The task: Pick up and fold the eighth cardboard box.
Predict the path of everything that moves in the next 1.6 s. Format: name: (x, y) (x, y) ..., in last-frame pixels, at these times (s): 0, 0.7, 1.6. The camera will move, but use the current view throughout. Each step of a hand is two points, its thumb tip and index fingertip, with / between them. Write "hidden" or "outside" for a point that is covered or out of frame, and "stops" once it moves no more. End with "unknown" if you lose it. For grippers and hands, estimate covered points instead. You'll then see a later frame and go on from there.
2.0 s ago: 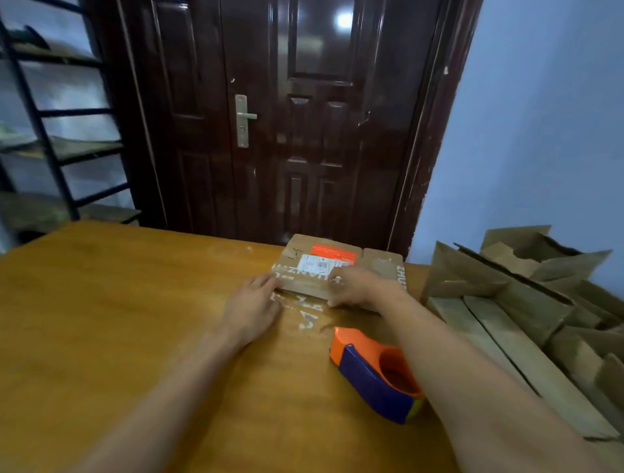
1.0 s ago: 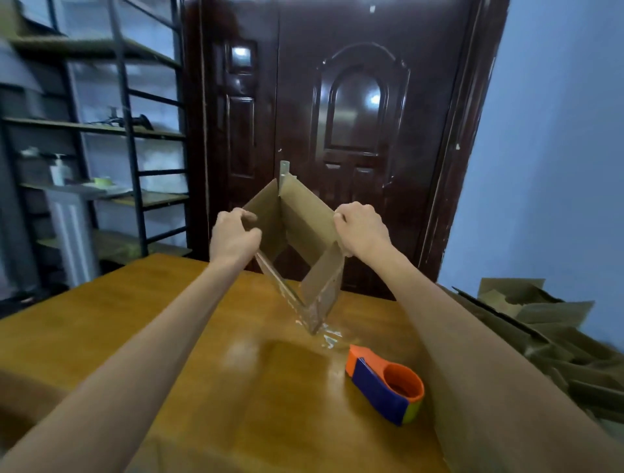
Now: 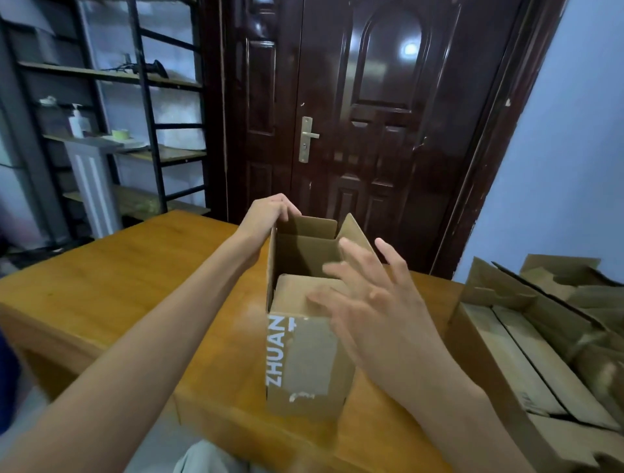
brown ZHUAN cardboard box: (307, 327) (313, 322) (317, 289)
left hand: (283, 224)/(299, 223) (321, 243)/(319, 226) (355, 344)/(279, 258)
right hand: (329, 321)/(318, 303) (373, 262)/(376, 234) (330, 273)/(326, 254)

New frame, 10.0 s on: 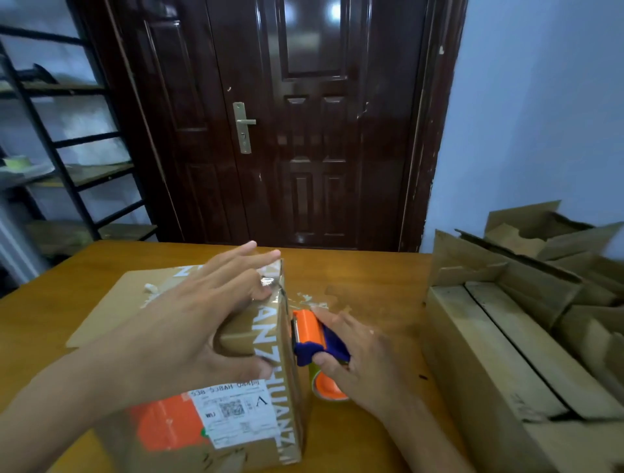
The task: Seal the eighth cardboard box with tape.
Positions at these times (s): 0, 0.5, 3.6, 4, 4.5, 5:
brown ZHUAN cardboard box: (200, 375) (201, 383) (264, 390) (278, 370) (254, 357) (255, 357)
orange and blue tape dispenser: (321, 351) (321, 353) (437, 361) (455, 363) (435, 384) (429, 408)
left hand: (275, 378)/(283, 287) (278, 367)/(298, 310) (276, 382)/(218, 278) (368, 392)/(306, 294) (347, 377)/(321, 305) (343, 386)/(330, 316)
right hand: (312, 347)/(313, 306) (312, 343)/(314, 303) (420, 376)/(384, 318) (429, 363)/(399, 308) (425, 408)/(381, 290) (418, 402)/(400, 315)

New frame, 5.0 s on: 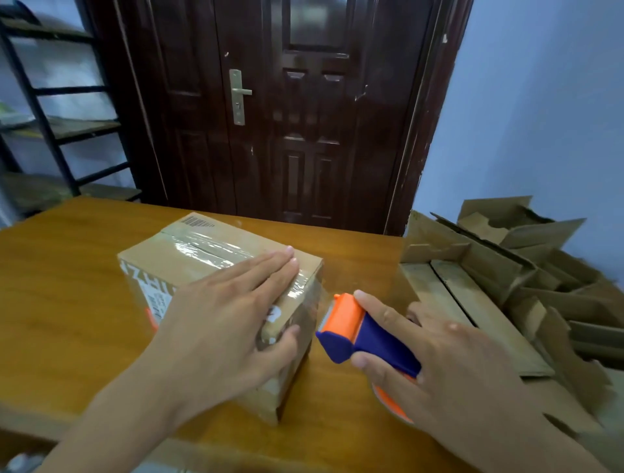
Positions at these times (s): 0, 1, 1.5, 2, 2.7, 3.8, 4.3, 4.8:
brown ZHUAN cardboard box: (222, 302) (230, 314) (210, 331) (247, 312) (263, 302) (263, 302) (263, 302) (267, 298)
orange and blue tape dispenser: (371, 349) (354, 364) (398, 364) (402, 311) (344, 320) (360, 289) (349, 281) (354, 291)
left hand: (299, 330)/(297, 273) (321, 346)/(324, 308) (279, 215)/(286, 203) (233, 260)/(237, 238) (261, 282)/(300, 297) (188, 286)/(174, 318) (194, 290)/(165, 319) (232, 328)/(236, 270)
right hand: (360, 340)/(359, 273) (331, 364)/(350, 322) (344, 335)/(355, 275) (381, 279)/(369, 237) (343, 325)/(331, 224) (362, 302)/(336, 240) (352, 286)/(330, 246) (356, 292)/(337, 247)

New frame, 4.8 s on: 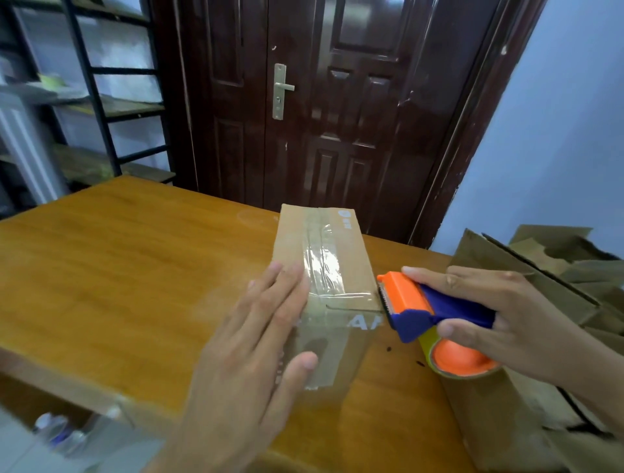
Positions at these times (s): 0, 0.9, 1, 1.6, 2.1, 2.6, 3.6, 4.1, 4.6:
brown ZHUAN cardboard box: (320, 304) (320, 303) (321, 304) (321, 303) (325, 303) (322, 297) (323, 294) stops
orange and blue tape dispenser: (439, 317) (441, 324) (442, 322) (458, 337) (399, 356) (409, 371) stops
left hand: (306, 338)/(307, 277) (297, 308)/(309, 278) (300, 305)/(309, 276) (303, 296)/(311, 273) (296, 290)/(314, 269) (299, 288)/(314, 268) (298, 294)/(304, 260) (315, 282)/(306, 264) (289, 281)/(301, 261)
right hand: (432, 316)/(406, 264) (420, 346)/(402, 279) (416, 339)/(400, 274) (403, 336)/(392, 285) (391, 359)/(375, 303) (331, 249)/(359, 227) (375, 285)/(355, 254) (350, 289)/(355, 254) (392, 276)/(359, 242)

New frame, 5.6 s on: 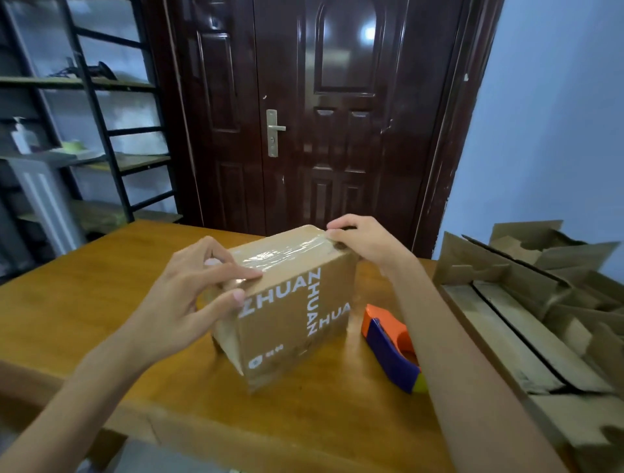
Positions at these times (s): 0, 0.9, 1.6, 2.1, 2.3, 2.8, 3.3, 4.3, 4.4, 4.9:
brown ZHUAN cardboard box: (285, 302) (304, 289) (292, 288) stops
orange and blue tape dispenser: (394, 349) (411, 349) (401, 431) (372, 426) (406, 410) (414, 424) (406, 422) (371, 366) (383, 347) (415, 274)
left hand: (246, 285)/(261, 270) (337, 279)/(330, 265) (373, 333)/(379, 361) (360, 345)/(363, 365) (331, 313)/(339, 333) (380, 371)/(395, 406) (348, 381)/(352, 425) (296, 345)/(296, 367) (252, 314)/(258, 338) (201, 272)/(202, 291)
right hand: (326, 233)/(325, 229) (390, 315)/(394, 289) (414, 422)/(378, 362) (411, 408)/(378, 413) (425, 371)/(425, 386) (433, 399)/(425, 397) (412, 399)/(411, 391) (380, 349)/(375, 335) (386, 331)/(380, 319) (410, 259)/(410, 251)

